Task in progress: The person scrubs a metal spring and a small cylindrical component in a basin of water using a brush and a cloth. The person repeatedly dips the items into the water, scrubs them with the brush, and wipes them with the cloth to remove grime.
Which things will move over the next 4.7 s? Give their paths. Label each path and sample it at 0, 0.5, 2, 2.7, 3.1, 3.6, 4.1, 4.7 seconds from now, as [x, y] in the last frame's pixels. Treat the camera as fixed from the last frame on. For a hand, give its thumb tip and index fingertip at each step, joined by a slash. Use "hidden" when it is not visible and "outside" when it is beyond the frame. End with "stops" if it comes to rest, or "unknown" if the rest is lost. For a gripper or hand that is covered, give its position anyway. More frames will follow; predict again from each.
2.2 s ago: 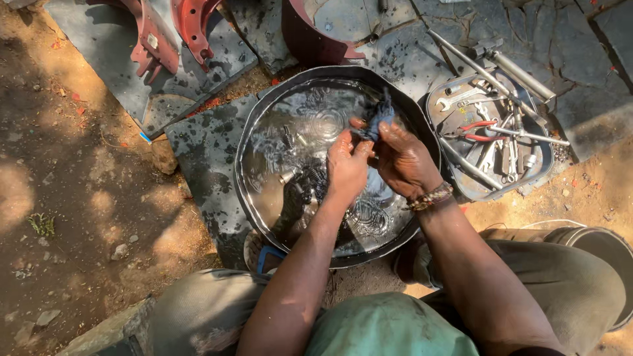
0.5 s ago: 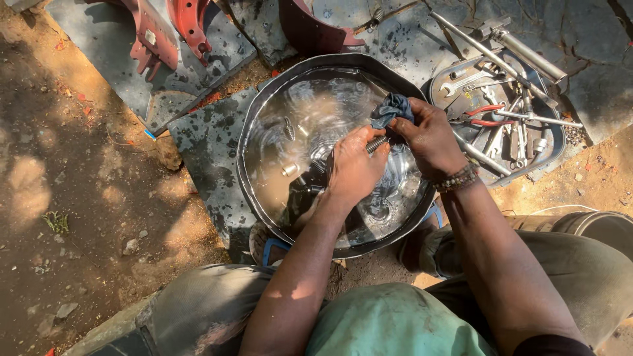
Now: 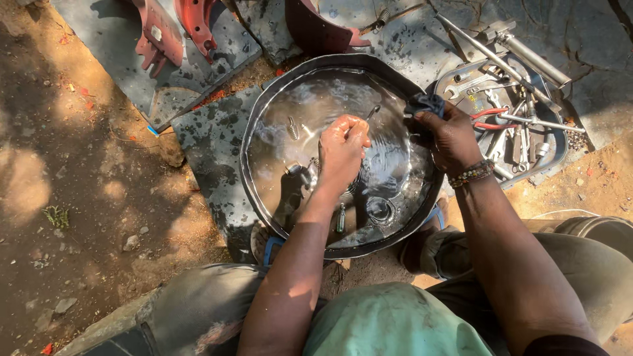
metal coil spring with hooked ends: [362, 125] [364, 125] [382, 135] [377, 143] [345, 130] [378, 131] [362, 135] [378, 145]
dark blue cloth rag: [423, 107] [381, 115] [384, 119] [399, 153] [411, 143] [397, 121] [389, 132] [411, 130]
left hand: [366, 122]/[369, 128] [375, 126]/[376, 126] [381, 130]/[384, 134] [382, 143]/[384, 139] [350, 125]/[350, 127] [383, 140]/[381, 142] [373, 138]/[373, 140] [375, 145]/[377, 152]
right hand: [422, 108]/[419, 104] [390, 125]/[379, 118] [397, 131]/[392, 132] [403, 130]/[405, 136] [422, 124]/[408, 125] [389, 120]/[391, 127] [379, 140]/[378, 128] [404, 124]/[400, 127]

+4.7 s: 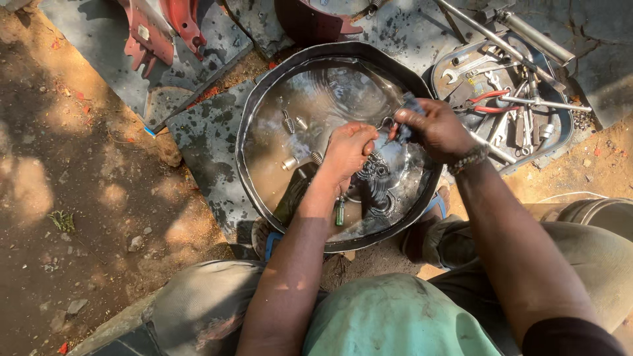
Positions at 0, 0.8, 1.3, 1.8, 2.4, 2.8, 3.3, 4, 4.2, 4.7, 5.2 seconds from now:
metal coil spring with hooked ends: [376, 132] [357, 125] [366, 137] [357, 142] [358, 146] [361, 140] [365, 133] [340, 133] [353, 131] [313, 119] [340, 132]
dark blue cloth rag: [409, 115] [380, 128] [375, 131] [414, 119] [379, 147] [378, 127] [390, 145] [369, 167] [376, 154] [385, 157] [360, 134]
left hand: [372, 132]/[375, 139] [369, 122]/[368, 119] [376, 144]/[382, 130] [347, 125]/[365, 122] [347, 114]/[364, 111] [357, 109]/[376, 106] [349, 105]/[362, 110] [296, 86]/[334, 111] [321, 95]/[341, 102] [283, 94]/[320, 99] [313, 106]/[347, 105]
right hand: [401, 109]/[397, 112] [404, 117]/[381, 115] [380, 136]/[373, 126] [424, 103]/[411, 116] [385, 121]/[370, 127] [364, 126]/[368, 124] [397, 113]/[378, 127] [366, 150]/[358, 152] [372, 138]/[366, 148] [388, 130]/[380, 141] [352, 134]/[356, 128]

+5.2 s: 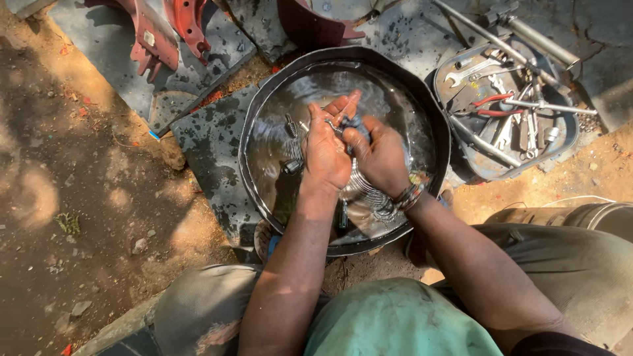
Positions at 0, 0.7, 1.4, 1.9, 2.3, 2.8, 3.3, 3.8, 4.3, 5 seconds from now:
metal coil spring with hooked ends: [336, 129] [327, 132] [319, 135] [332, 130] [342, 125] [352, 108] [350, 104] [354, 112] [343, 108] [352, 129]
dark blue cloth rag: [356, 131] [374, 136] [358, 121] [351, 110] [345, 98] [361, 99] [357, 107] [365, 104] [362, 98] [393, 106]
left hand: [309, 104]/[343, 102] [314, 124]/[312, 128] [309, 118]/[317, 120] [319, 118]/[324, 115] [349, 127]/[334, 121] [340, 113]/[353, 118] [343, 113]/[341, 113] [350, 119]/[355, 127] [359, 113]/[359, 111] [350, 109]/[359, 104]
right hand: [348, 130]/[353, 124] [371, 137]/[377, 132] [356, 115]/[350, 111] [326, 105]/[327, 119] [335, 104]/[335, 99] [356, 75]/[349, 89] [364, 91]/[342, 100] [368, 85]/[356, 99] [360, 102]/[350, 100] [395, 97]/[387, 98]

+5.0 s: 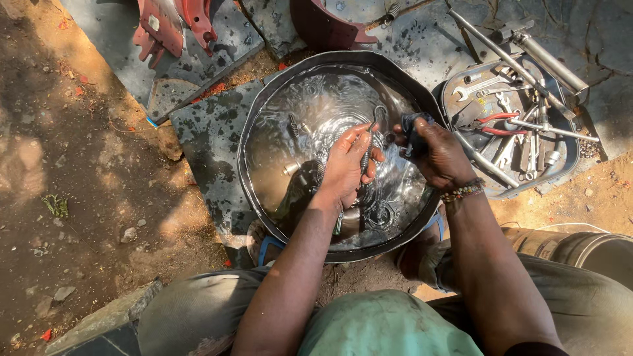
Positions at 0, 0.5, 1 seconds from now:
metal coil spring with hooked ends: [367, 153] [364, 145] [336, 150]
dark blue cloth rag: [412, 133] [369, 117] [398, 154]
left hand: [368, 134]/[377, 127] [367, 146]/[367, 136] [325, 135]/[348, 134]
right hand: [417, 125]/[407, 124] [377, 105]/[385, 111] [370, 160]/[375, 141]

